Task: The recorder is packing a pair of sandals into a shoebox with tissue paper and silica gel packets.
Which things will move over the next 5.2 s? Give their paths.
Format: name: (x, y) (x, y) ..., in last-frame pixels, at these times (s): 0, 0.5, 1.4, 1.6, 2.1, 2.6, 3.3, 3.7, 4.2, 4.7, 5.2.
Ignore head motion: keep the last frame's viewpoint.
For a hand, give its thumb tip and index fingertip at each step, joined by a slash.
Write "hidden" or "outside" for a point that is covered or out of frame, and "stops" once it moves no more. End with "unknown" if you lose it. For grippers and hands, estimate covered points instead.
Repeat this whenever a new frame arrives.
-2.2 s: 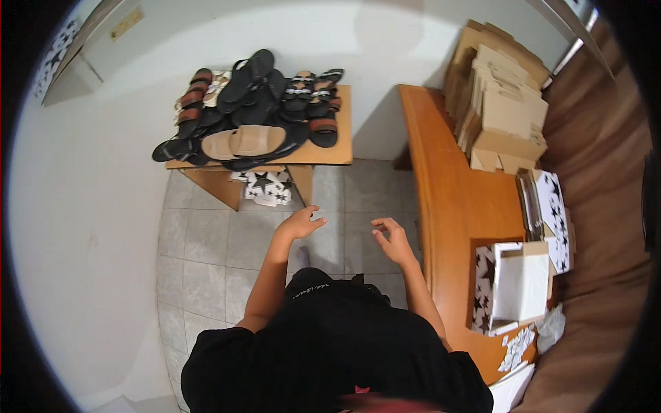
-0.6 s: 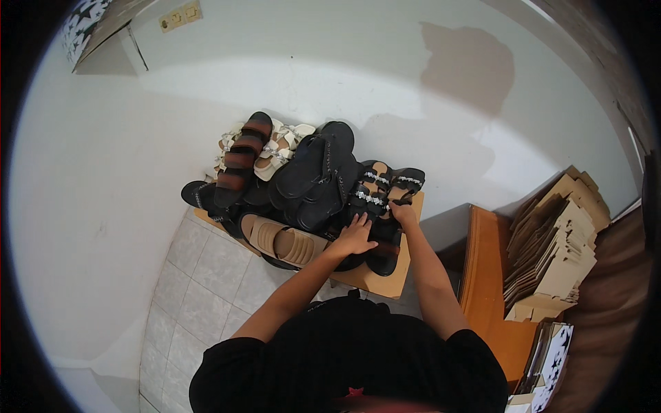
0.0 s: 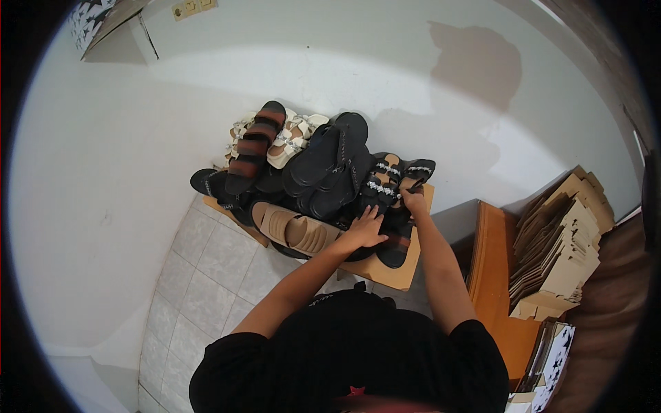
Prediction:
pair of black jeweled sandals: (413, 183) (419, 191) (411, 336) (427, 373) (456, 412) outside outside outside (472, 411) outside outside
white star-patterned shoebox: (525, 402) (525, 402) (525, 402) (525, 402) (525, 402) (525, 402) outside outside outside stops
right hand: (400, 189)/(408, 197) (417, 191)/(424, 201) (413, 352)/(410, 347) (427, 386)/(421, 380) outside outside outside outside outside outside outside

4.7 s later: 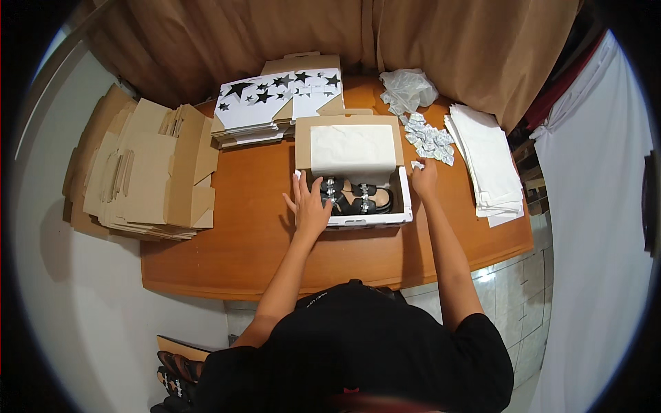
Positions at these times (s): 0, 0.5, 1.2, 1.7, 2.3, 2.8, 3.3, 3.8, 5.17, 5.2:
white tissue paper sheet: (353, 153) (353, 153) (352, 149) (356, 156) (355, 186) (348, 202) (351, 196) stops
small silica gel packet: (416, 165) (416, 171) (347, 195) (347, 195) (347, 195) hidden hidden hidden hidden hidden
left hand: (327, 201)/(319, 180) (333, 195)/(324, 176) (322, 167)/(312, 151) (325, 161)/(312, 146) (313, 177)/(316, 179) (313, 192)/(307, 174) (318, 187)/(309, 167) (313, 205)/(313, 185) (337, 227)/(336, 213) (336, 227)/(336, 213)
right hand: (416, 165)/(418, 160) (418, 170)/(421, 166) (386, 153)/(394, 141) (386, 156)/(392, 151) (400, 186)/(399, 183) (398, 188)/(403, 182) (387, 193)/(395, 176) (394, 197)/(399, 178) (395, 149)/(407, 144) (399, 146)/(408, 144)

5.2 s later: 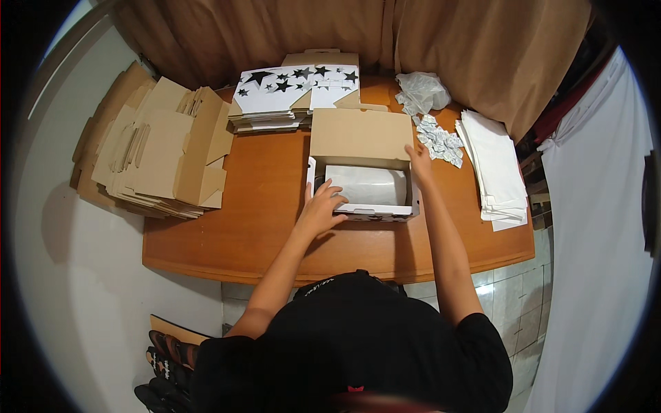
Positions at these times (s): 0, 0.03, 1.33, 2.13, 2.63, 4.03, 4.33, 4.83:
left hand: (347, 216)/(347, 201) (346, 216)/(347, 202) (347, 238)/(357, 220) (345, 236)/(357, 222) (349, 222)/(358, 218) (355, 217)/(358, 212) (357, 213)/(359, 204) (356, 209)/(355, 203)
right hand: (409, 147)/(420, 144) (413, 144)/(421, 144) (387, 209)/(397, 196) (388, 215)/(395, 201) (384, 215)/(385, 204) (369, 214)/(368, 213) (368, 210)/(370, 206) (395, 177)/(407, 165)

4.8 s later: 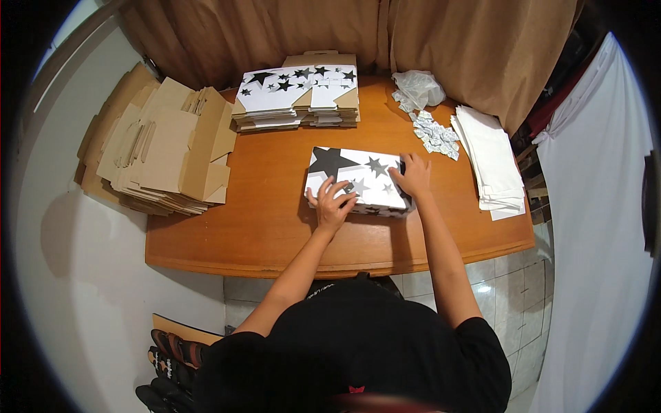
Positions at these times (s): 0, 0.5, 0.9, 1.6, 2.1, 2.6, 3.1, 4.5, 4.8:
white star-patterned shoebox: (359, 181) (342, 211) (348, 259) outside outside outside hidden hidden hidden
left hand: (356, 201)/(355, 196) (327, 227)/(317, 218) (340, 290)/(333, 274) outside outside outside unknown
right hand: (392, 169)/(404, 158) (367, 234)/(368, 224) (376, 286)/(371, 264) outside/(260, 412) outside outside unknown

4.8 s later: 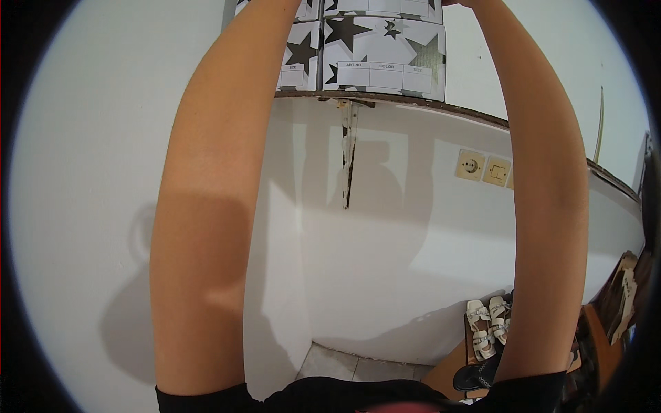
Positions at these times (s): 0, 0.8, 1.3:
left hand: outside outside (635, 189)/(632, 146)
right hand: outside outside (590, 258)/(598, 246)

